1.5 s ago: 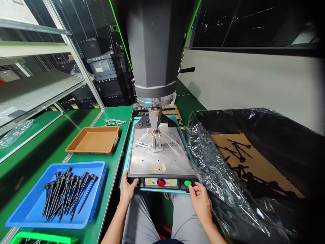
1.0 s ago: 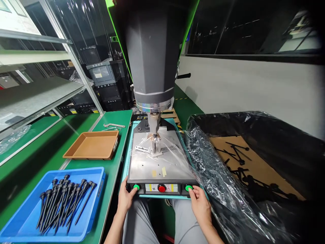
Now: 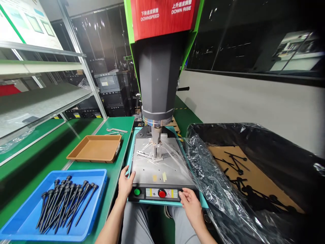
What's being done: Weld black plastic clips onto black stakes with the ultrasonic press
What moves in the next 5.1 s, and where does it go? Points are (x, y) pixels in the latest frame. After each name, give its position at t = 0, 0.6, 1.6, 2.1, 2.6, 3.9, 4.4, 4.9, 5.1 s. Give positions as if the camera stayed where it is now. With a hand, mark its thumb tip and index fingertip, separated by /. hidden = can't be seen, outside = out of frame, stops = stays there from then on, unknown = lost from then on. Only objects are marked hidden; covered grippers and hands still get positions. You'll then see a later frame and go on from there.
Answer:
clear plastic film sheet: (162, 155) (159, 157) (157, 148) (159, 149) (160, 153) stops
black plastic stake: (156, 144) (156, 144) (156, 142) (157, 177) (157, 191) (151, 185) (148, 187) stops
left hand: (134, 172)/(129, 165) (140, 161)/(139, 163) (139, 147)/(138, 147) (139, 151)/(139, 152) (139, 171)/(136, 166) (152, 197)/(154, 200) (150, 197)/(152, 197) (147, 197)/(148, 201) (145, 197)/(148, 196)
right hand: (180, 192)/(182, 190) (159, 191)/(158, 187) (156, 140)/(155, 139) (159, 164)/(157, 164) (159, 178)/(158, 177) (148, 188)/(148, 178) (143, 181)/(144, 181) (137, 191)/(144, 182) (136, 193)/(143, 181)

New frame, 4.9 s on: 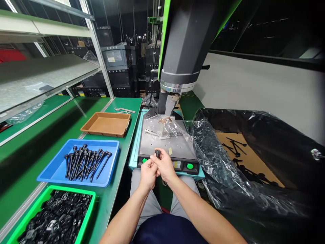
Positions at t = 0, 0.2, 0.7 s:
black plastic stake: (157, 156) (157, 156) (140, 154)
left hand: (159, 160)/(159, 164) (158, 160)/(159, 161) (143, 156)/(143, 157)
right hand: (151, 155)/(156, 150) (151, 157)/(155, 150) (158, 157)/(160, 150)

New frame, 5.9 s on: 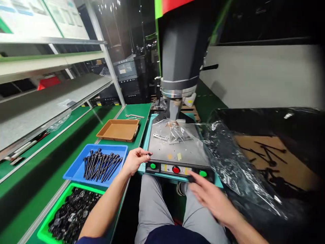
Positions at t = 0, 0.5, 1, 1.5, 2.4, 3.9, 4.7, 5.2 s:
black plastic stake: hidden (178, 173) (186, 183) (185, 183) (175, 167) (177, 126) (175, 129) (175, 129)
small black plastic clip: (150, 154) (173, 160) (176, 162) (176, 163) (172, 150) hidden hidden hidden
left hand: (151, 156)/(149, 155) (171, 161)/(170, 157) (174, 163)/(174, 159) (176, 166)/(175, 161) (162, 139)/(164, 139) (166, 139)/(166, 138) (171, 143)/(167, 140) (170, 145)/(169, 144)

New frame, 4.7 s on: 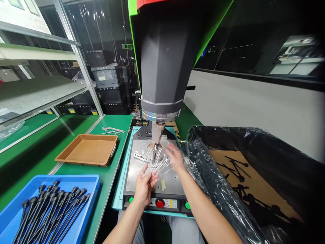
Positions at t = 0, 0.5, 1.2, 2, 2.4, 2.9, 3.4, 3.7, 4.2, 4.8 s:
clear plastic film sheet: (159, 161) (160, 162) (162, 155) (162, 155) (162, 155) (162, 155) (160, 159) (160, 159) (158, 157) (156, 154)
black plastic stake: (156, 149) (156, 149) (156, 149) (156, 149) (156, 149) (156, 149) (156, 149) (156, 149) (157, 147) (154, 166)
left hand: (152, 172)/(147, 165) (151, 174)/(149, 171) (128, 201)/(120, 192) (131, 199)/(123, 190) (131, 200)/(124, 189) (129, 178)/(124, 171) (141, 167)/(139, 168) (141, 165)/(139, 168) (141, 157)/(141, 159) (140, 152)/(140, 154)
right hand: (166, 149)/(165, 146) (162, 158)/(161, 158) (186, 204)/(184, 192) (188, 204)/(200, 195) (188, 205)/(200, 195) (189, 203)/(199, 193) (201, 195)/(201, 184) (159, 187)/(157, 182) (155, 149)/(156, 142) (157, 156)/(156, 154)

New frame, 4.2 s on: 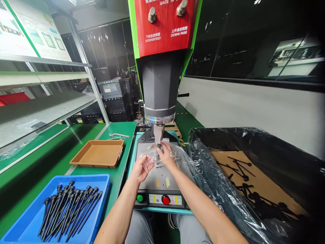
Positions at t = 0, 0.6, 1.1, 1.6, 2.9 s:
black plastic stake: (160, 148) (159, 165) (160, 185) (156, 186) (145, 198)
left hand: (147, 155)/(146, 157) (145, 151)/(145, 153) (136, 165)/(136, 165) (162, 195)/(159, 194) (142, 208)/(147, 212)
right hand: (159, 149)/(159, 143) (161, 154)/(159, 153) (162, 172)/(161, 171) (157, 180)/(157, 179) (141, 192)/(138, 186)

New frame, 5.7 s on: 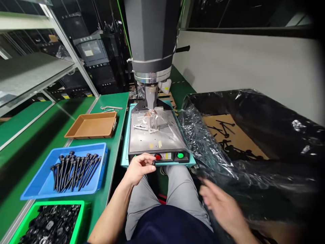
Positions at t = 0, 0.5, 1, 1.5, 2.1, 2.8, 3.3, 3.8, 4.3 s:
clear plastic film sheet: (157, 122) (157, 122) (157, 122) (157, 122) (155, 123) (152, 125) (154, 124) stops
black plastic stake: (204, 183) (159, 180) (161, 183) (174, 181) (164, 168) (157, 122) (155, 115) stops
small black plastic clip: (153, 163) (150, 176) (153, 173) (164, 163) (156, 152) hidden hidden hidden hidden
left hand: (155, 170)/(154, 159) (151, 182)/(150, 173) (154, 180)/(153, 171) (158, 160)/(158, 154) (139, 124)/(136, 126) (141, 125)/(142, 128) (144, 124)/(144, 126) (144, 124)/(144, 127) (145, 127)/(144, 131)
right hand: (197, 186)/(190, 178) (163, 183)/(155, 178) (162, 184)/(162, 193) (167, 161)/(162, 161) (158, 150)/(154, 150) (155, 121)/(155, 118) (153, 114)/(153, 110) (153, 111)/(151, 111) (164, 116)/(163, 113)

